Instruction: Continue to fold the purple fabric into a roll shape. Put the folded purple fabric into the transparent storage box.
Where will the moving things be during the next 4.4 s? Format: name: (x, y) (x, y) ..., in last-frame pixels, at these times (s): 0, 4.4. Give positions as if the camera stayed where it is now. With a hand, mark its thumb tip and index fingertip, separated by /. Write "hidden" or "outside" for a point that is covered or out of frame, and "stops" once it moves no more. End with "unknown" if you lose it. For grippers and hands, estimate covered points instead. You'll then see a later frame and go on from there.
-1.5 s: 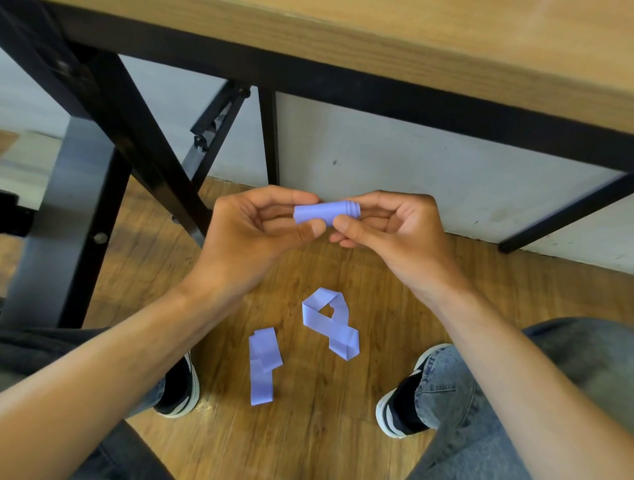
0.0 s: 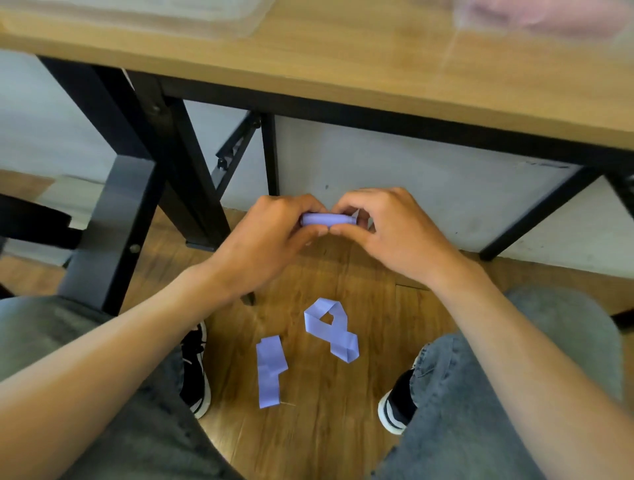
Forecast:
left hand: (328, 228)/(329, 217) outside
right hand: (330, 227)/(330, 219) outside

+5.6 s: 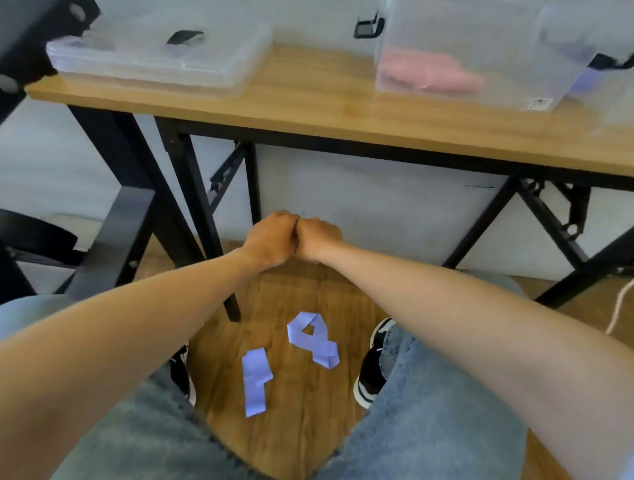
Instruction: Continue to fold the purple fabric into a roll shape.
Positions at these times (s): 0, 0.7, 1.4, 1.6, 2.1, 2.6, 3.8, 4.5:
purple fabric band: (314, 339) (314, 339) (310, 325) (305, 317) (299, 272) (289, 252) (300, 233) (291, 243)
left hand: (293, 235)/(299, 234) (301, 328)/(305, 320) (298, 338)/(300, 330) (293, 315)/(298, 298) (300, 248)/(300, 243) (287, 216)/(282, 219) (293, 206)/(289, 192) (279, 198)/(282, 193)
right hand: (292, 241)/(294, 235) (307, 341)/(309, 347) (316, 338)/(313, 342) (306, 308)/(301, 307) (307, 243)/(309, 239) (297, 221)/(291, 215) (294, 200)/(298, 197) (292, 202)/(288, 198)

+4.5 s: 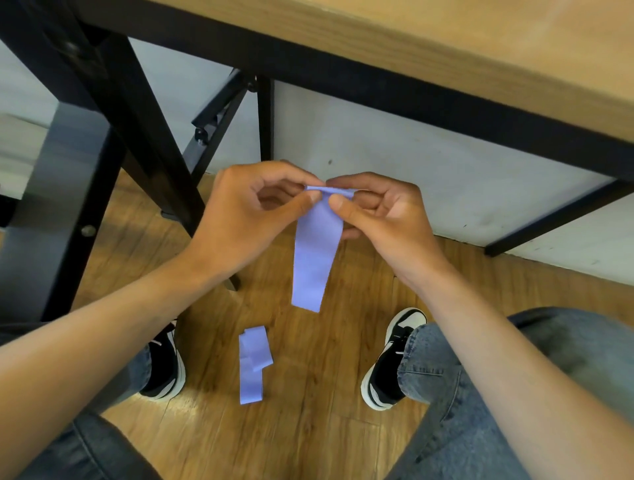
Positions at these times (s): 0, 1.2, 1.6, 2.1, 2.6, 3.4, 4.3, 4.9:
purple fabric band: (318, 242) (320, 236) (325, 242) (327, 239) (331, 232) (344, 249) (327, 225) (327, 222)
left hand: (315, 193)/(320, 181) (322, 206)/(325, 196) (322, 203)/(324, 189) (320, 204)/(321, 187) (317, 203)/(317, 186) (318, 223)/(325, 204) (318, 202)/(319, 183) (317, 210)/(317, 187)
right hand: (336, 198)/(330, 188) (334, 200)/(334, 194) (333, 205)/(333, 193) (335, 205)/(338, 194) (334, 207)/(335, 190) (346, 210)/(333, 212) (336, 206)/(337, 191) (335, 203)/(337, 192)

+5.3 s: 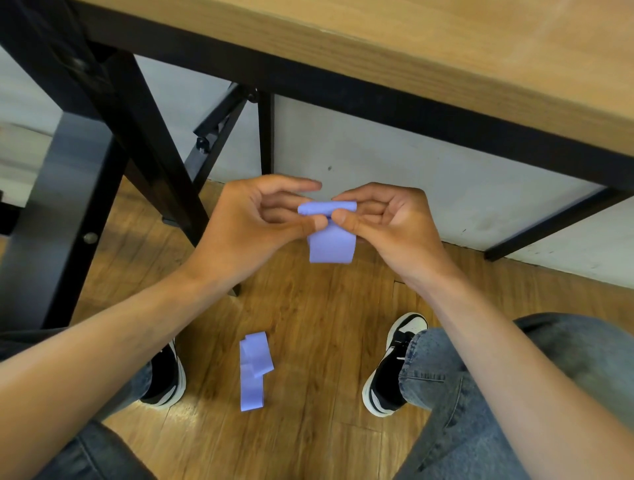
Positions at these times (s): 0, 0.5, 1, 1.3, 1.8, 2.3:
purple fabric band: (330, 230) (326, 225) (325, 211) (326, 211) (395, 240) outside
left hand: (319, 217)/(318, 191) (317, 210)/(317, 195) (318, 221)/(317, 195) (319, 222)/(318, 194) (393, 264)/(396, 219) outside
right hand: (335, 212)/(335, 200) (333, 215)/(335, 193) (337, 214)/(335, 198) (339, 221)/(337, 200) (403, 253)/(411, 225) unknown

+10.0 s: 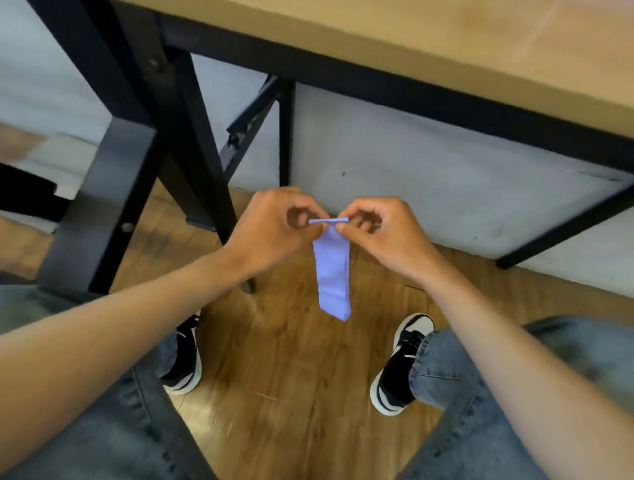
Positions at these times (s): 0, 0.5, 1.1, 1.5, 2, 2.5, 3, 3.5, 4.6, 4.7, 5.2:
purple fabric band: (333, 265) (336, 221) (325, 244) (326, 220) (332, 240) (327, 232) (329, 243) (328, 236) (329, 230) (326, 229) (330, 220)
left hand: (323, 223)/(327, 218) (329, 214)/(333, 202) (320, 213)/(323, 201) (317, 216)/(320, 203) (315, 208)/(317, 200) (320, 211)/(322, 186) (319, 215)/(323, 199) (319, 219)/(322, 198) (323, 221)/(318, 193) (320, 220)/(319, 201) (319, 218)/(321, 182)
right hand: (341, 227)/(338, 227) (356, 215)/(350, 205) (345, 209)/(344, 205) (342, 212)/(340, 205) (341, 207)/(342, 198) (339, 212)/(342, 195) (333, 217)/(337, 200) (335, 214)/(336, 201) (336, 218)/(337, 197) (336, 217)/(337, 197) (336, 214)/(340, 186)

